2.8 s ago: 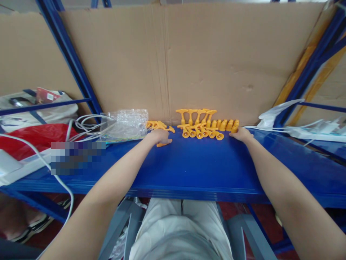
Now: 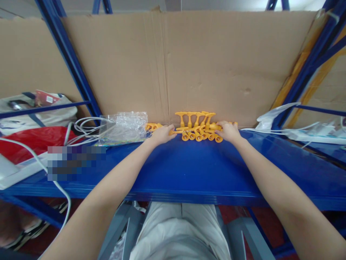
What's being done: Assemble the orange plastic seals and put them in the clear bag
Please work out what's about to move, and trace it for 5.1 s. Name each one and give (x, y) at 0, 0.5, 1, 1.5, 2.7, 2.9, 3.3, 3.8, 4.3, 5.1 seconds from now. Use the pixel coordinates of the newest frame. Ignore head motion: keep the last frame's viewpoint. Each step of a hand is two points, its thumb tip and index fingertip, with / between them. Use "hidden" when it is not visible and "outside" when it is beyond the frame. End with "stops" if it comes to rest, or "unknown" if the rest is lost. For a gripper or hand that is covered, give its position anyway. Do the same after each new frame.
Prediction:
orange T-handle corkscrew piece: (174, 132) (177, 132) (177, 133) (178, 133) (181, 135) stops
orange plastic sleeve: (217, 128) (204, 131) (203, 133) (202, 133) (195, 134) stops
left hand: (175, 134)/(173, 131) (179, 134)/(175, 132) (180, 135)/(176, 132) (180, 136)/(177, 133) stops
right hand: (216, 130)/(214, 126) (204, 133)/(202, 129) (202, 135)/(199, 131) (202, 136)/(198, 132) (198, 138)/(198, 131) (196, 137)/(199, 134) (195, 130)/(199, 134) (197, 125)/(201, 138) (195, 132)/(200, 138) (195, 130)/(200, 140)

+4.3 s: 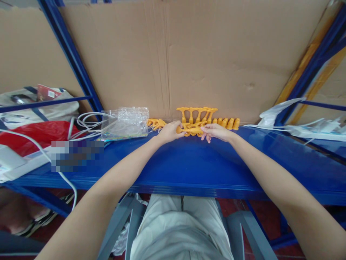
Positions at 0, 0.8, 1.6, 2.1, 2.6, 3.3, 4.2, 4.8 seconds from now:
orange T-handle corkscrew piece: (182, 130) (182, 129) (182, 130) (182, 129) (182, 129) (186, 120) (182, 123) (180, 124)
orange plastic sleeve: (196, 130) (196, 129) (195, 131) (195, 129) (195, 130) (202, 121) (194, 124) hidden
left hand: (183, 132)/(181, 129) (184, 132)/(181, 129) (183, 132)/(181, 129) (183, 131)/(180, 128) (183, 131)/(180, 129) (183, 128)/(182, 117) (169, 134)/(172, 131) (165, 132)/(166, 131)
right hand: (196, 128)/(201, 133) (197, 125)/(202, 135) (200, 134)/(198, 127) (199, 130)/(199, 131) (198, 130)/(198, 129) (204, 124)/(205, 120) (190, 121)/(194, 124) (178, 126)/(183, 125)

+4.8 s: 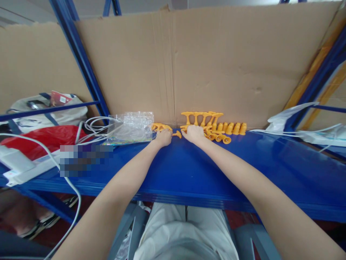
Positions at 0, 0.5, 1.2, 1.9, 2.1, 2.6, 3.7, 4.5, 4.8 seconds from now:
orange T-handle corkscrew piece: (184, 129) (185, 126) (181, 128) (181, 128) (179, 129) stops
orange T-handle corkscrew piece: hidden (170, 128) (165, 120) (165, 119) (164, 118) (167, 118) (175, 138) stops
left hand: (170, 136)/(171, 135) (167, 131)/(169, 130) (167, 124)/(165, 109) (167, 123)/(167, 112) (167, 121)/(166, 113) (168, 120)/(170, 120) (176, 134)/(175, 138) stops
right hand: (182, 130)/(187, 130) (181, 134)/(182, 131) (182, 138)/(181, 133) (181, 138)/(179, 136) (181, 138)/(180, 136) (182, 137)/(180, 135) (227, 125)/(223, 117) unknown

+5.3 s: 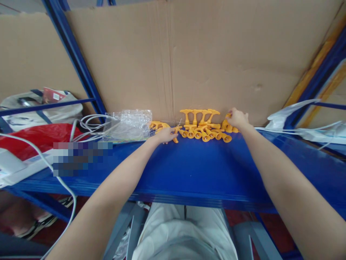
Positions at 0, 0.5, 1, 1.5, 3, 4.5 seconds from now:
orange T-handle corkscrew piece: (175, 134) (177, 135) (181, 135) (184, 139) (187, 136) (190, 137)
orange plastic sleeve: (229, 116) (231, 131) (231, 130) (230, 132) (214, 135) (203, 137)
left hand: (177, 135)/(176, 136) (178, 136)/(175, 138) (183, 134)/(179, 138) (188, 140)/(183, 142) (186, 138)/(187, 138) (189, 139)/(189, 139)
right hand: (227, 117)/(228, 113) (227, 135)/(227, 131) (231, 129)/(234, 130) (225, 127)/(225, 132) (211, 137)/(209, 135) (202, 135)/(207, 135)

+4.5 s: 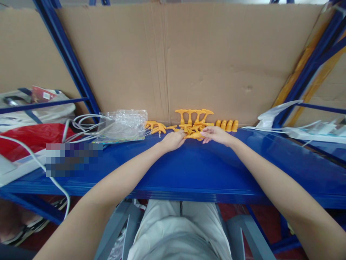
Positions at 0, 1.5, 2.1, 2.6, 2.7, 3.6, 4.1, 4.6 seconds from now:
orange T-handle corkscrew piece: (185, 136) (186, 135) (185, 133) (185, 133) (185, 133) (185, 134) (192, 119) (198, 123)
orange plastic sleeve: (197, 136) (196, 134) (196, 132) (195, 133) (195, 133) (194, 135) (205, 123) (206, 128)
left hand: (184, 138)/(184, 138) (183, 136)/(183, 136) (183, 134)/(181, 135) (183, 135)/(181, 136) (183, 135)/(181, 136) (183, 135)/(181, 136) (179, 130)/(181, 120) (160, 130)/(163, 126)
right hand: (196, 134)/(201, 134) (197, 128)/(202, 137) (198, 135)/(198, 130) (196, 130)/(199, 135) (196, 133)/(197, 131) (195, 134)/(197, 135) (207, 122)/(208, 126) (201, 128)/(206, 136)

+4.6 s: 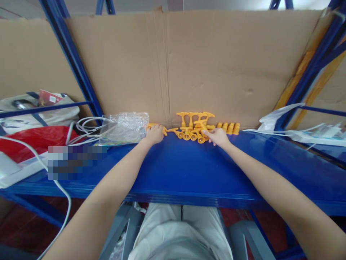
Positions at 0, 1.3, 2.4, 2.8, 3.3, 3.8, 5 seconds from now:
orange T-handle corkscrew piece: hidden (166, 130) (174, 146) (176, 146) (177, 144) (179, 134) (179, 136)
orange plastic sleeve: hidden (225, 128) (227, 133) (227, 134) (227, 132) (212, 128) (204, 136)
left hand: (162, 132)/(164, 129) (170, 126)/(167, 130) (171, 142)/(169, 143) (180, 152)/(172, 149) (174, 144)/(175, 143) (179, 136)/(179, 131) (178, 138)/(178, 136)
right hand: (202, 131)/(207, 139) (224, 131)/(222, 125) unknown

